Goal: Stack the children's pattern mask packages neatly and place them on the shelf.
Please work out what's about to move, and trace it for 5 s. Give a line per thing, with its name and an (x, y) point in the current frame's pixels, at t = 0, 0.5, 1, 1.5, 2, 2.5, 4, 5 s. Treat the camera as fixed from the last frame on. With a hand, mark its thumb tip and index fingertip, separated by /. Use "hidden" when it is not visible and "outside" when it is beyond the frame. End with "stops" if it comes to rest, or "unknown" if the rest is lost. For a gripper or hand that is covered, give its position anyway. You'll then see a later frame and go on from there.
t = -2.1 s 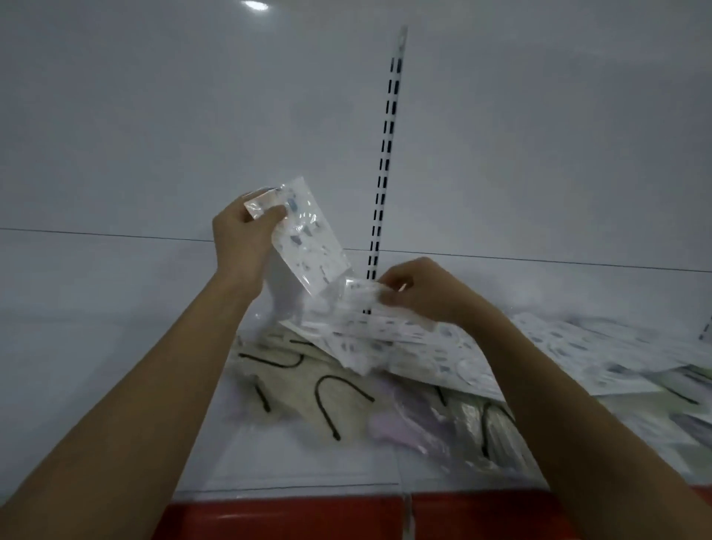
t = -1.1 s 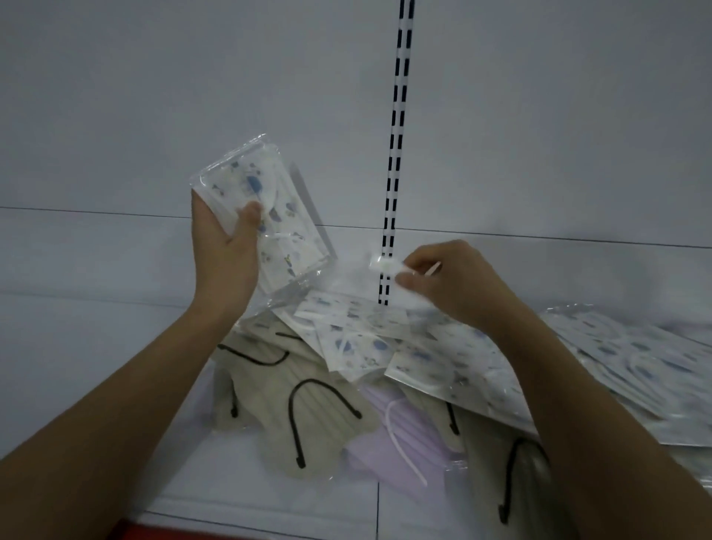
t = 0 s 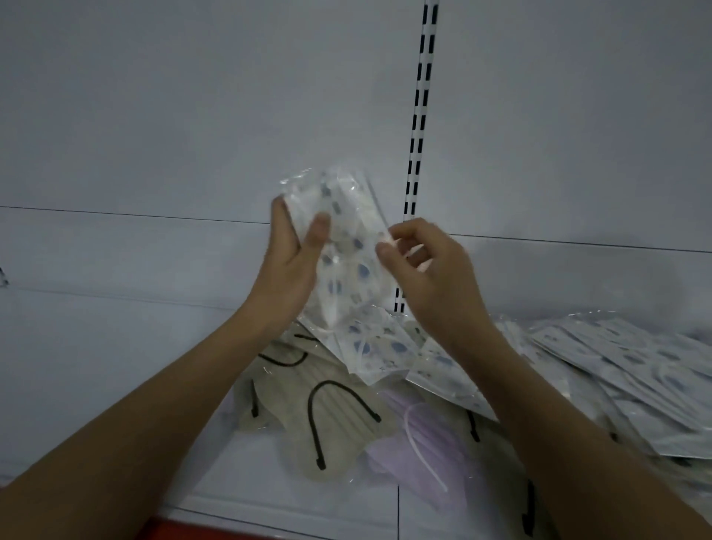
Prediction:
stack of children's pattern mask packages: (339, 245) (287, 222) (340, 255) (263, 214) (349, 247) (378, 270) (398, 254) (412, 277)
left hand: (329, 219)/(317, 199) (274, 208)/(262, 181) (331, 234)/(322, 208) (240, 195)/(205, 173) (347, 227)/(327, 200) (389, 288)/(367, 231) (415, 251)/(389, 216) (418, 268)/(406, 243)
right hand: (380, 244)/(381, 240) (368, 327)/(375, 322) (367, 264)/(366, 261) (420, 250)/(425, 259) (370, 258)/(412, 191) (386, 265)/(383, 232) (552, 251)/(539, 228) (498, 324)/(515, 311)

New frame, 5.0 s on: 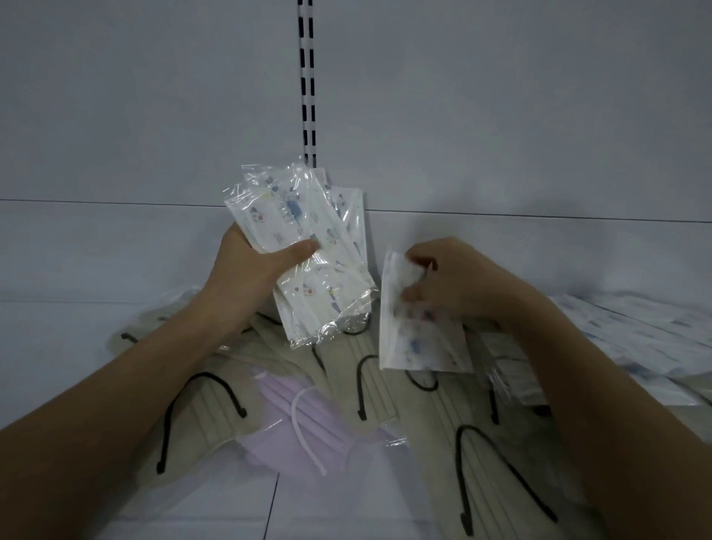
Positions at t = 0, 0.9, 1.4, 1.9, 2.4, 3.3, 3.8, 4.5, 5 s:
stack of children's pattern mask packages: (308, 254) (350, 261) (334, 230) (445, 185) (501, 241) (503, 264) (426, 226) (482, 216) (486, 260)
left hand: (312, 244)/(301, 218) (361, 273)/(316, 199) (345, 248)/(298, 187) (461, 198)/(417, 132) (508, 223)/(451, 187) (540, 274)/(478, 207) (431, 231)/(395, 181) (501, 241)/(462, 184) (508, 264)/(441, 203)
right hand: (400, 296)/(416, 283) (367, 213)/(368, 206) (464, 157)/(450, 149) (511, 319)/(503, 272) (537, 224)/(548, 177) (510, 231)/(510, 211) (519, 277)/(520, 258) (522, 222)/(523, 181) (545, 218)/(474, 225)

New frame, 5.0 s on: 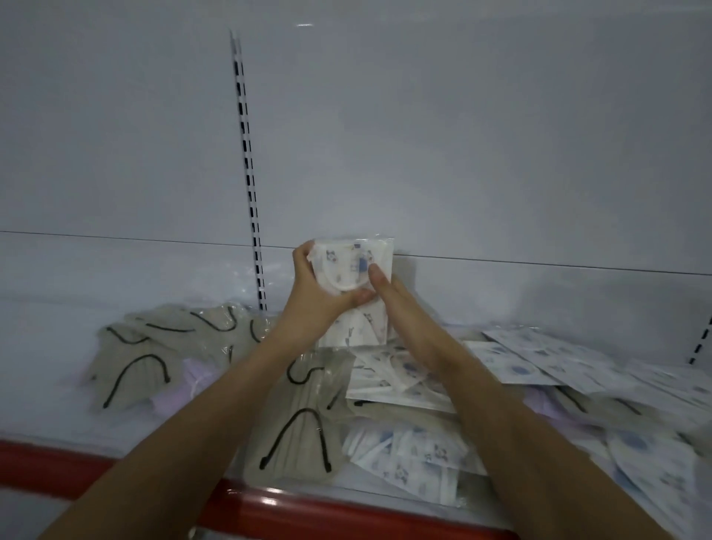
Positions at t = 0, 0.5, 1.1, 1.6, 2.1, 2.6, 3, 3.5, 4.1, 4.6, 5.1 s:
stack of children's pattern mask packages: (354, 289) (249, 201) outside outside outside outside outside outside outside outside outside
left hand: (372, 293)/(328, 246) (260, 189)/(199, 179) outside outside outside outside outside outside outside outside outside
right hand: (369, 260)/(357, 263) (290, 238)/(323, 220) outside/(1, 241) outside outside outside outside outside outside outside outside

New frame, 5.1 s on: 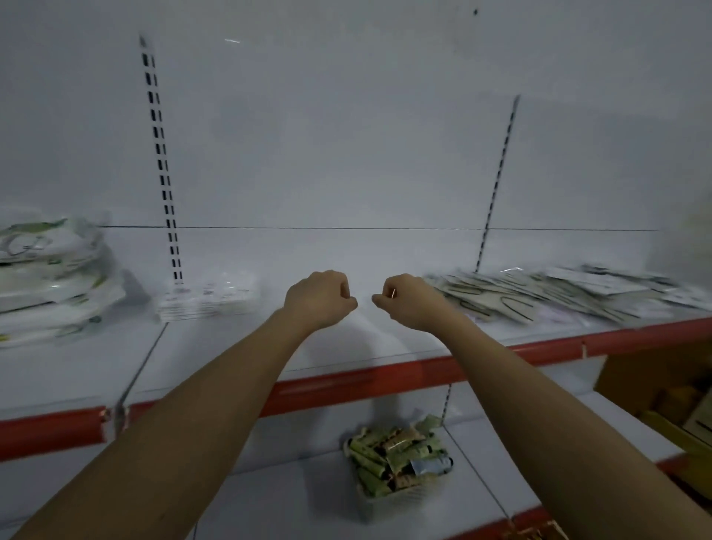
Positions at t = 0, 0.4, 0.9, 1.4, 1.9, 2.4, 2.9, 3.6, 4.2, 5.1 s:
stack of children's pattern mask packages: hidden hidden (652, 283) (615, 279) (628, 222) (601, 247) (604, 246) (608, 256) (652, 243) (647, 237)
left hand: (354, 296)/(345, 298) (524, 314)/(517, 320) (605, 300)/(602, 301) (589, 263)/(585, 267) (597, 201)/(587, 209) (577, 239)/(569, 241) (583, 240)/(575, 234) (585, 252)/(579, 249) (641, 234)/(630, 226) (626, 222)/(621, 212)
right hand: (374, 296)/(390, 308) (528, 317)/(536, 328) (615, 294)/(610, 294) (625, 301)/(599, 275) (621, 217)/(628, 226) (627, 223)/(628, 232) (629, 234)/(618, 232) (623, 275)/(610, 263) (638, 219)/(635, 218) (648, 226)/(642, 222)

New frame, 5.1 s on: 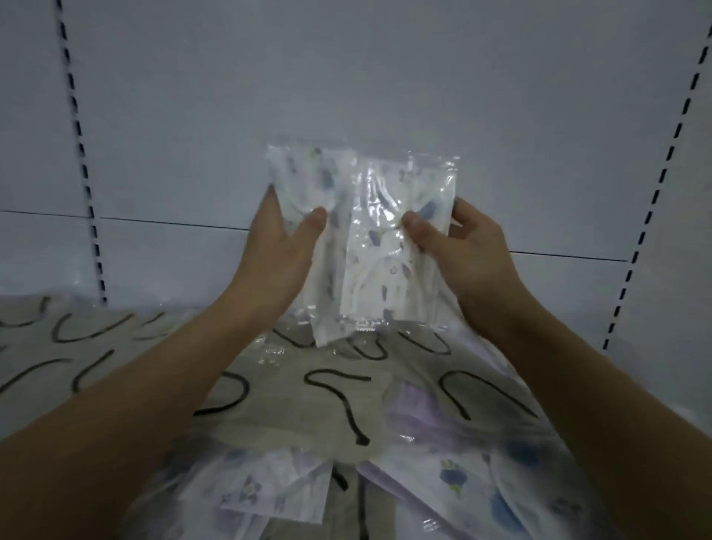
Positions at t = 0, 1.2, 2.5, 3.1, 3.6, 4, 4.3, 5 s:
stack of children's pattern mask packages: (350, 239) (378, 274) (405, 290) (396, 286) (403, 284) (392, 281) (367, 245) (393, 220)
beige mask package with black loops: (291, 403) (291, 403) (291, 403) (291, 403) (291, 403) (291, 403) (373, 364) (479, 363)
left hand: (322, 198)/(319, 174) (393, 277)/(389, 245) (427, 296)/(420, 261) (399, 284)/(396, 252) (408, 278)/(404, 250) (398, 271)/(390, 246) (367, 236)/(358, 212) (399, 212)/(381, 174)
right hand: (408, 215)/(406, 208) (421, 188)/(434, 183) (431, 207)/(405, 247) (606, 272)/(612, 266) (431, 299)/(480, 255) (383, 515)/(379, 404) (392, 351)/(392, 346) (439, 509)/(432, 447)

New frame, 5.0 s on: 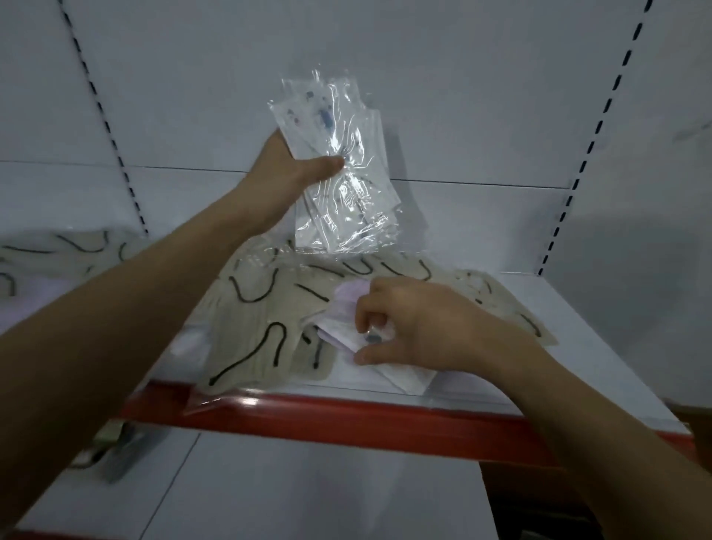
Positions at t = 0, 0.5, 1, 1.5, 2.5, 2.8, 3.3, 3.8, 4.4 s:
stack of children's pattern mask packages: (339, 167) (227, 189) (179, 232) (137, 177) (184, 179) (188, 211) (200, 214) (182, 206) (27, 174)
left hand: (341, 162)/(329, 127) (223, 187)/(219, 159) (176, 226)/(169, 210) (132, 171)/(110, 155) (178, 190)/(169, 178) (187, 192)/(145, 158) (205, 199)/(198, 184) (143, 157)/(136, 152) outside
right hand: (352, 354)/(356, 324) (281, 283)/(289, 286) (239, 366)/(212, 331) (231, 188)/(231, 203) (208, 199)/(219, 177) (198, 187)/(217, 171) (196, 240)/(206, 195) (220, 234)/(221, 214) (59, 174)/(96, 123)

